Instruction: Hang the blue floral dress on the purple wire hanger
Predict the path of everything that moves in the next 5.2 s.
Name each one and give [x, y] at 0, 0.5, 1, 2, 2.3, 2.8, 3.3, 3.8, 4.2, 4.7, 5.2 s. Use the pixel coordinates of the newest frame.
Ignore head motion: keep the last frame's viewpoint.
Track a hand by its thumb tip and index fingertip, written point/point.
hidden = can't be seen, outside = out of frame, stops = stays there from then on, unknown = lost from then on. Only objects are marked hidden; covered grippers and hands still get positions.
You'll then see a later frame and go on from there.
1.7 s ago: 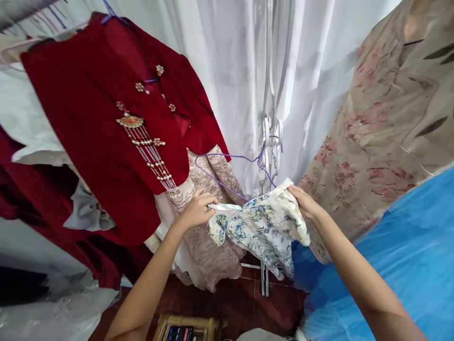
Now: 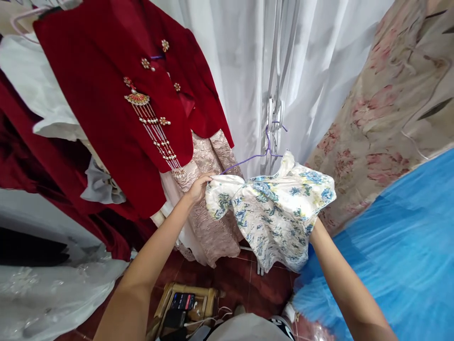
blue floral dress: hidden hidden [264, 215] [259, 215] [258, 216] [263, 192] [274, 211] [281, 222] [270, 211] [271, 210] [275, 202]
purple wire hanger: hidden hidden [266, 156] [272, 160] [278, 163] [274, 142] [266, 160] [272, 157] stops

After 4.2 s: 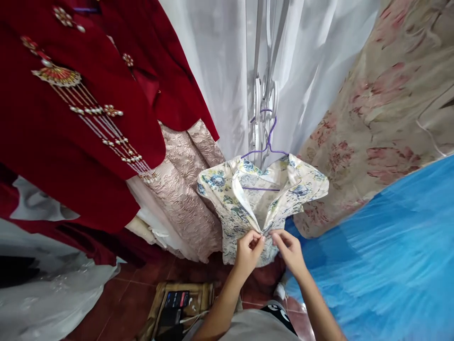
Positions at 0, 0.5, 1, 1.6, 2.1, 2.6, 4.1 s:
blue floral dress: [261, 216] [262, 215] [267, 206] [260, 207] [256, 215] [258, 201] [233, 238]
left hand: [263, 237]/[260, 247] [257, 243]/[259, 238] [265, 234]/[266, 236] [263, 233]/[263, 233] [258, 165]/[259, 168] [184, 177]/[189, 183] [211, 207]/[210, 212]
right hand: [275, 234]/[274, 240] [261, 240]/[264, 249] [268, 231]/[268, 236] [268, 175]/[267, 180] [266, 182]/[265, 187] [253, 220]/[256, 225] [271, 204]/[261, 201]

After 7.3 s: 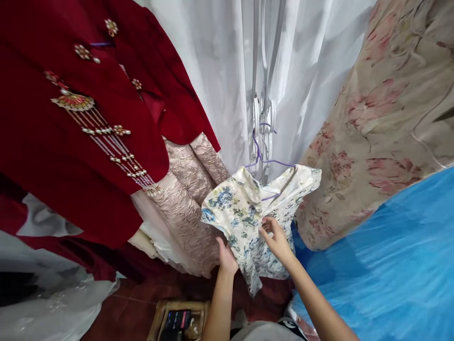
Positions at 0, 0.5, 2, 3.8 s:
blue floral dress: [255, 218] [241, 210] [267, 234] [301, 271]
left hand: [230, 235]/[243, 230] [225, 239]/[224, 233] [254, 207]/[261, 195] [269, 274]/[263, 281]
right hand: [261, 227]/[262, 222] [245, 228]/[246, 232] [276, 190]/[274, 195] [324, 229]/[338, 234]

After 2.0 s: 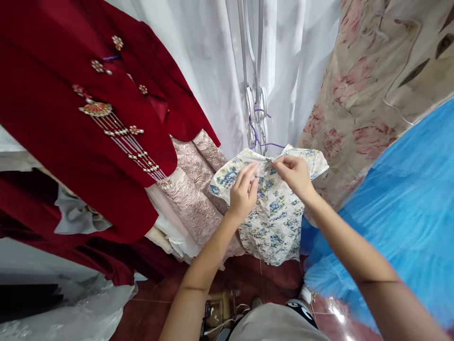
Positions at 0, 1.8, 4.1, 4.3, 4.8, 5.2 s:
blue floral dress: [271, 204] [306, 235] [219, 254] [258, 217] [252, 209] [250, 202]
left hand: [257, 183]/[262, 172] [279, 246]/[274, 253] unknown
right hand: [275, 165]/[274, 171] [321, 194]/[333, 197] [247, 292]/[222, 238] [267, 273]/[246, 234] [272, 233]/[262, 231] [257, 213]/[261, 213]

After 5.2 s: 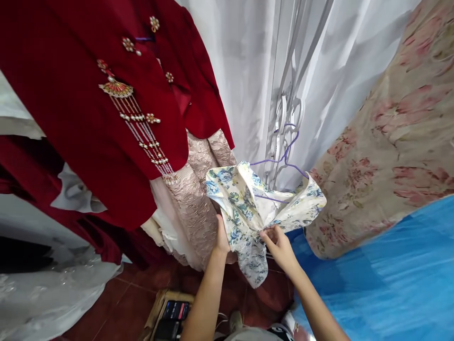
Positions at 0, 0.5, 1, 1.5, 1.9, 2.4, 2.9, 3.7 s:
blue floral dress: [255, 218] [266, 212] [270, 222] [273, 222] [284, 216] [290, 222] [269, 205] [283, 270]
left hand: [224, 212]/[240, 211] [245, 233]/[237, 225] [271, 254]/[274, 246] [270, 256]/[274, 256] [282, 265]/[284, 265] [287, 183]/[291, 180] [221, 150]/[219, 153] [290, 256]/[285, 245]
right hand: [261, 233]/[264, 233] [262, 239]/[266, 243] [265, 250]/[270, 253] [275, 201]/[277, 209] [292, 174]/[293, 187] [293, 185]/[293, 195] [272, 225]/[275, 234] [297, 252]/[296, 262]

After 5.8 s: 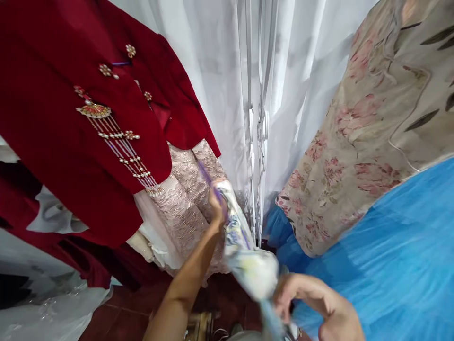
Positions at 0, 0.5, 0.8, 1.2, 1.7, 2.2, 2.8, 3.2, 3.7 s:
blue floral dress: [252, 265] [257, 242] [260, 232] [250, 216] [256, 218] [252, 228] [257, 227] [249, 208] [252, 253]
purple wire hanger: [216, 194] [232, 186] [250, 176] stops
right hand: outside/[288, 303] [279, 311]/[259, 296] [271, 255]/[266, 251] [252, 232]/[255, 239] [253, 240]/[255, 248] [246, 182]/[246, 192] [250, 188]/[251, 197] [248, 218]/[253, 225] [243, 234]/[245, 240]

